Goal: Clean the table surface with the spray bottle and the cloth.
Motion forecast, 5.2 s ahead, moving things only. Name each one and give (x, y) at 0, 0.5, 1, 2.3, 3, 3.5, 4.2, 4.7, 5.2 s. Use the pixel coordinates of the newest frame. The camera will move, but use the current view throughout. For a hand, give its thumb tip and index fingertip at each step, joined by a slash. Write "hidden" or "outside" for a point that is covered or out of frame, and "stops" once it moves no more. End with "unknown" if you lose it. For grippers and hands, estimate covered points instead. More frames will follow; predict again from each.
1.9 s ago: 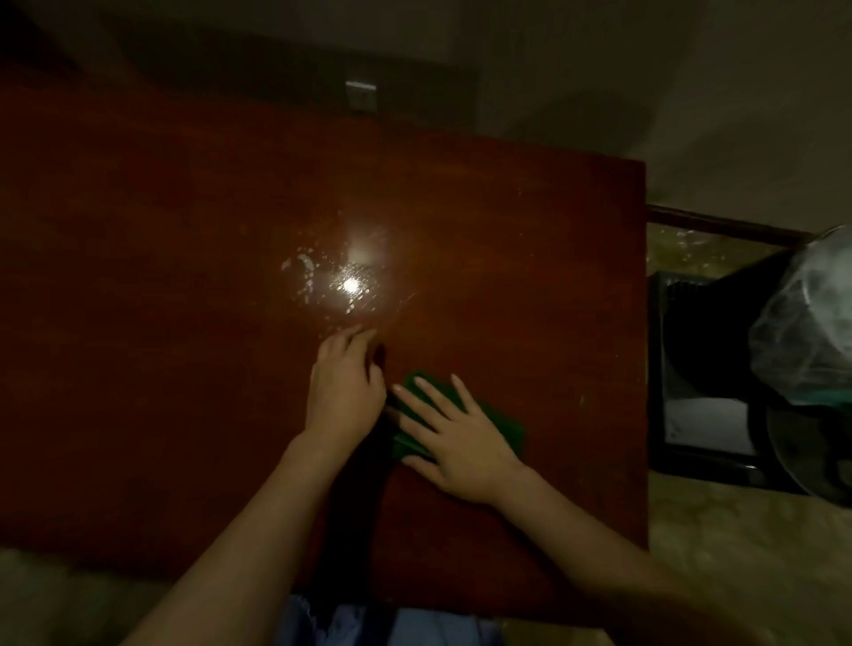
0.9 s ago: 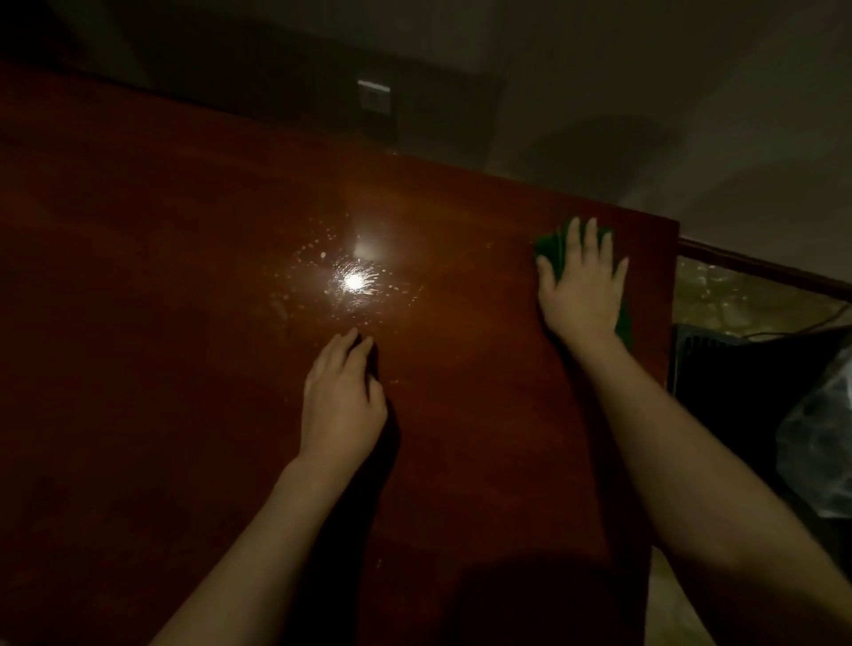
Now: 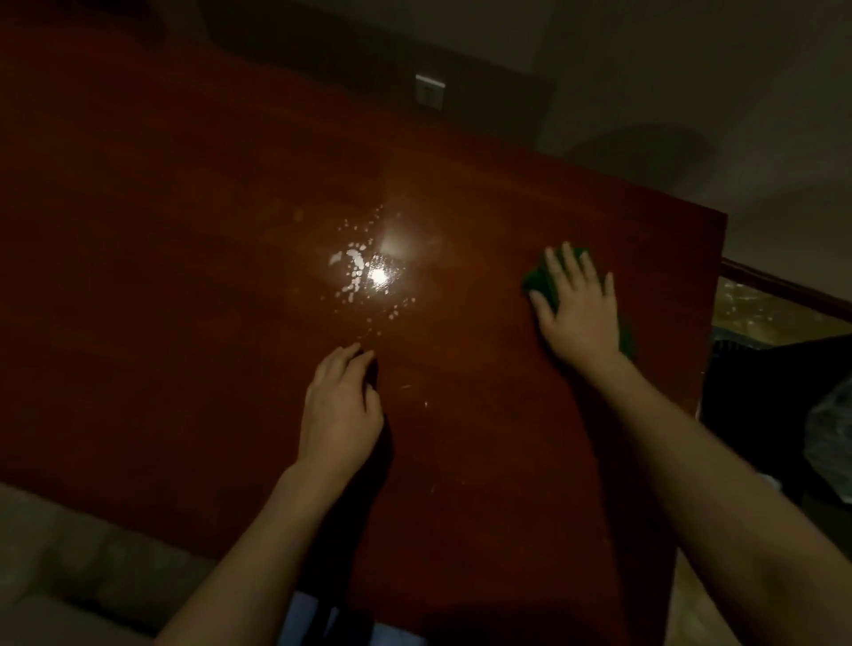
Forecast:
green cloth: (578, 308) (422, 533) (498, 367) (441, 625) (455, 581) (619, 498) (681, 455) (644, 478) (609, 342)
left hand: (364, 380)/(366, 343) (321, 460)/(326, 418) (246, 513)/(251, 465) (298, 558)/(307, 506) (388, 515)/(396, 467) (450, 534)/(459, 485) (511, 496)/(518, 450) (548, 424)/(549, 382) (543, 373)/(540, 334)
right hand: (535, 285)/(550, 246) (377, 574)/(358, 519) (453, 339)/(483, 299) outside/(369, 598) (399, 621)/(391, 560) (570, 468)/(599, 425) (632, 434)/(649, 390) (591, 496)/(578, 441) (559, 344)/(559, 297)

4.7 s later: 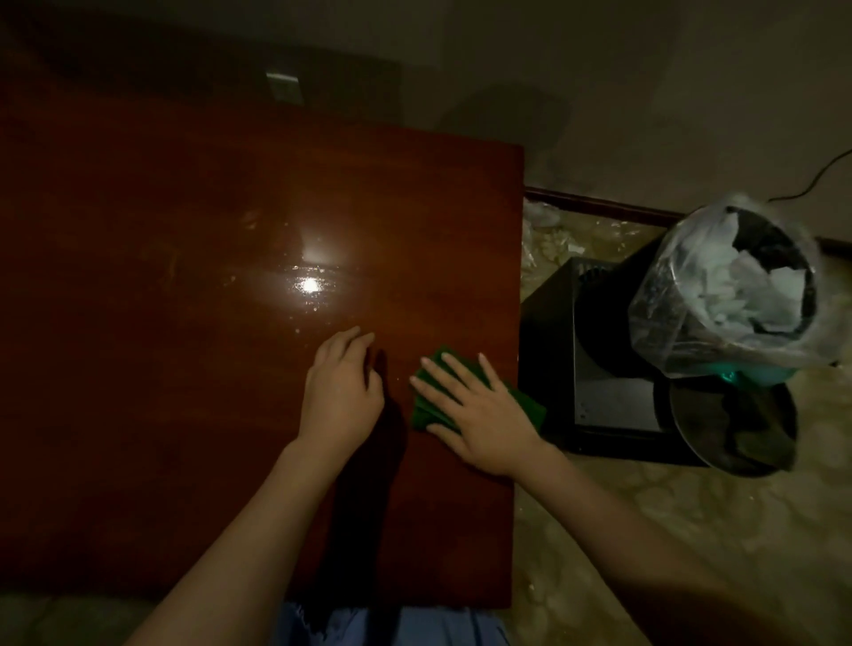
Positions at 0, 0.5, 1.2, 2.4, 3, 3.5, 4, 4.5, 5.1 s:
green cloth: (474, 397) (427, 282) (474, 176) (418, 300) (460, 254) (466, 454) (401, 526) (494, 468) (453, 593)
left hand: (366, 366)/(367, 328) (355, 321)/(352, 287) (353, 300)/(344, 255) (347, 312)/(345, 288) (318, 369)/(317, 339) (327, 417)/(331, 383) (305, 497)/(313, 455) (304, 537)/(317, 490) (238, 566)/(252, 515)
right hand: (429, 424)/(415, 379) (379, 293)/(375, 250) (430, 156)/(445, 123) (381, 325)/(368, 293) (412, 251)/(420, 210) (422, 484)/(400, 434) (345, 570)/(334, 515) (461, 458)/(477, 408) (395, 593)/(398, 531)

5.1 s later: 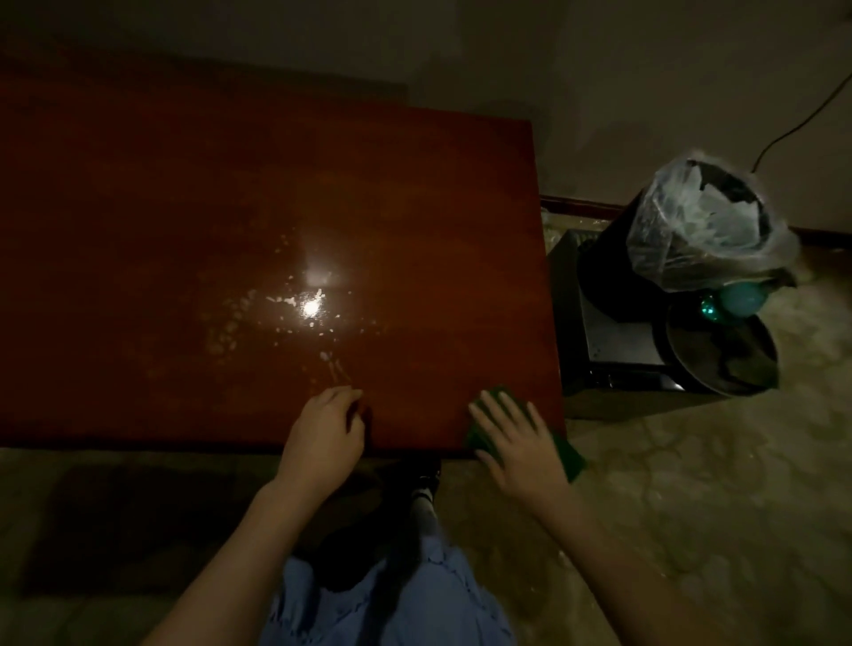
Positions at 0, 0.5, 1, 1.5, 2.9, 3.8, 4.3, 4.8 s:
green cloth: (523, 437) (399, 382) (451, 444) (524, 393) (533, 428) (530, 419) (536, 412) (537, 393)
left hand: (356, 407)/(358, 378) (274, 439)/(274, 409) (327, 397)/(332, 369) (416, 317)/(420, 298) (499, 440)/(507, 395) (486, 380)/(489, 390) (500, 391)/(493, 331) (505, 395)/(497, 327)
right hand: (473, 446)/(470, 398) (352, 367)/(369, 324) (419, 482)/(388, 444) (481, 412)/(467, 369) (574, 456)/(589, 428) (564, 392)/(565, 375) (560, 377)/(563, 370) (572, 407)/(581, 390)

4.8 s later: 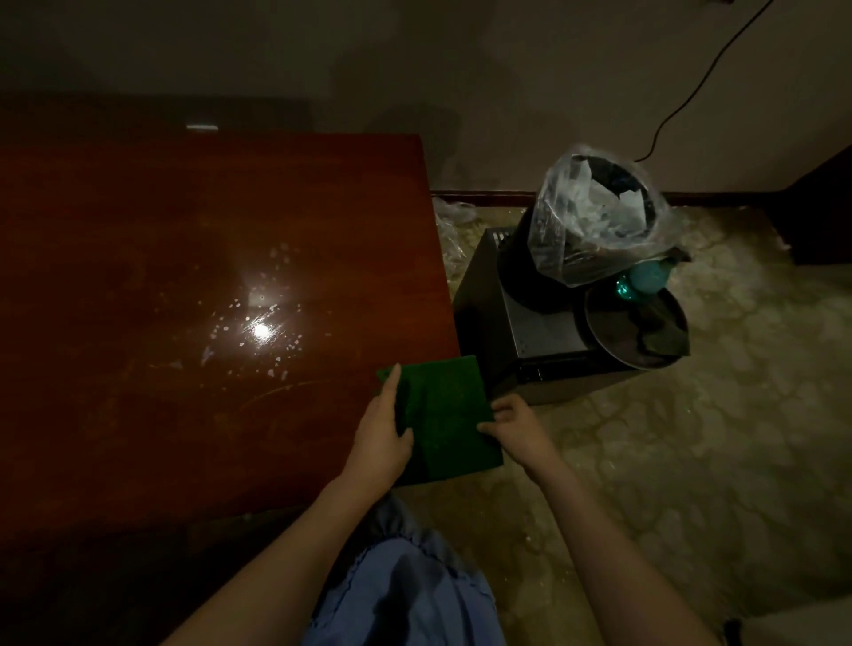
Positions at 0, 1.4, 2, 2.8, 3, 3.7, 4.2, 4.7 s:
green cloth: (443, 418) (413, 465) (421, 449) (394, 169) (389, 147) (375, 240) (422, 435) (366, 426)
left hand: (409, 428)/(393, 359) (382, 472)/(391, 451) (337, 399)/(351, 386) (334, 233)/(314, 206) (339, 237)/(312, 212) (309, 279)/(283, 250) (293, 437)/(266, 399) (276, 450)/(254, 406)
right hand: (480, 424)/(489, 405) (399, 471)/(390, 445) (405, 468)/(383, 440) (382, 177)/(372, 157) (376, 155)/(368, 134) (358, 262)/(345, 238) (401, 462)/(389, 422) (327, 457)/(319, 421)

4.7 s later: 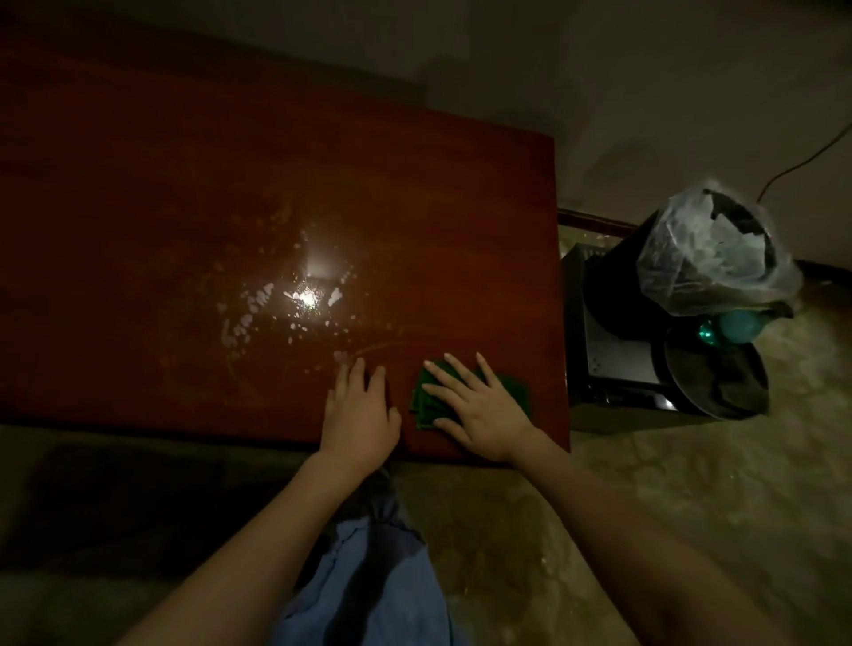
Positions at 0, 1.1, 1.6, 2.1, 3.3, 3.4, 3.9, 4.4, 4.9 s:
green cloth: (470, 398) (456, 127) (426, 215) (397, 406) (395, 172) (396, 147) (375, 114) (318, 258) (273, 394)
left hand: (395, 398)/(378, 353) (387, 218)/(359, 187) (343, 268)/(323, 239) (278, 391)/(263, 352) (311, 202)/(297, 176) (308, 191)/(295, 166) (289, 189)/(280, 166) (243, 272)/(234, 245) (161, 377)/(165, 341)
right hand: (432, 418)/(423, 384) (422, 117)/(428, 94) (391, 224)/(389, 196) (357, 426)/(357, 381) (363, 176)/(363, 144) (366, 152)/(366, 121) (342, 114)/(345, 84) (279, 277)/(277, 245) (232, 414)/(233, 364)

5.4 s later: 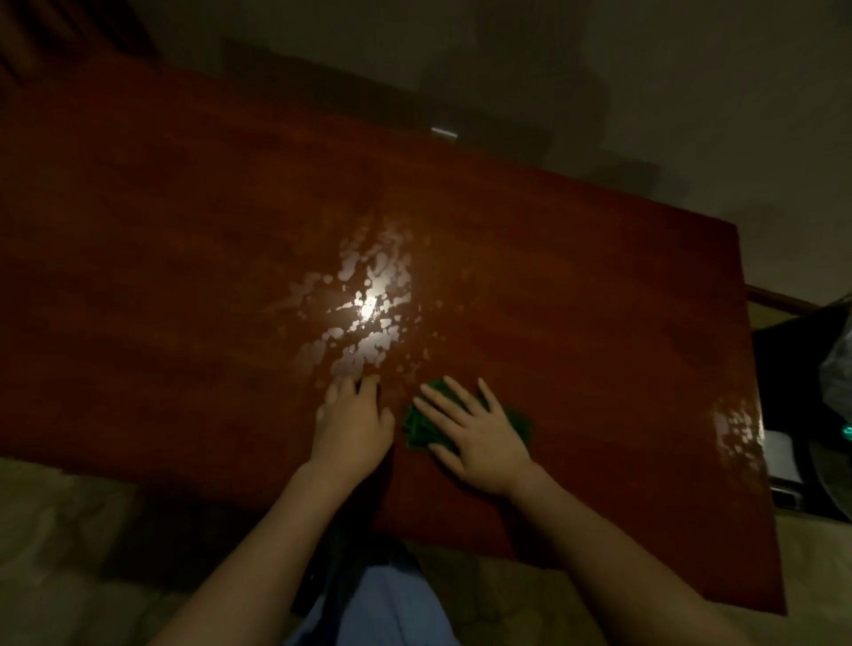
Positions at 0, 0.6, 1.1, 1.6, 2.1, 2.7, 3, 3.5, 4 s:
green cloth: (466, 421) (510, 234) (494, 165) (435, 299) (371, 479) (347, 437) (384, 311) (417, 189) (402, 140)
left hand: (387, 400)/(374, 365) (426, 252)/(412, 223) (422, 251)/(411, 218) (379, 298)/(372, 275) (263, 449)/(269, 416) (279, 383)/(284, 357) (311, 306)/(312, 286) (341, 224)/(333, 194) (337, 231)/(334, 194)
right hand: (430, 446)/(418, 399) (478, 245)/(472, 215) (459, 162)/(464, 131) (395, 315)/(390, 278) (325, 496)/(330, 445) (300, 462)/(296, 418) (342, 324)/(345, 294) (384, 199)/(383, 174) (366, 136)/(369, 109)

